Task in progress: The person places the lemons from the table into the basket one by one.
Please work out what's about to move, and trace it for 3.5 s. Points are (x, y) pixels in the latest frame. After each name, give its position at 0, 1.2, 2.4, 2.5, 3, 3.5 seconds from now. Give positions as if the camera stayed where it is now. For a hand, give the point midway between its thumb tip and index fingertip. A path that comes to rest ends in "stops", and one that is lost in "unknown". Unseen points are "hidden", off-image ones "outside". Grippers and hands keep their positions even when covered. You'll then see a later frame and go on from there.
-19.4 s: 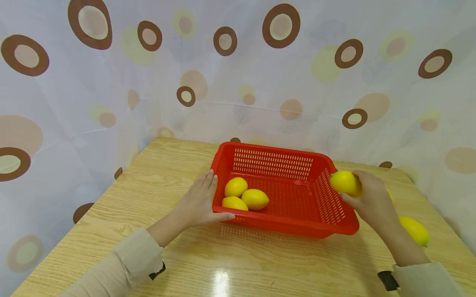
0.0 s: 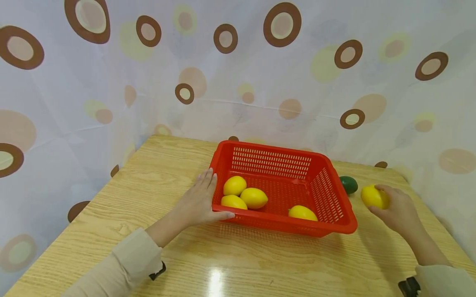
long yellow lemon: (376, 198) (366, 190) (344, 184) (342, 184) (331, 183) (322, 185)
right hand: (372, 196) (363, 189) (341, 182) (340, 182) (329, 181) (320, 182)

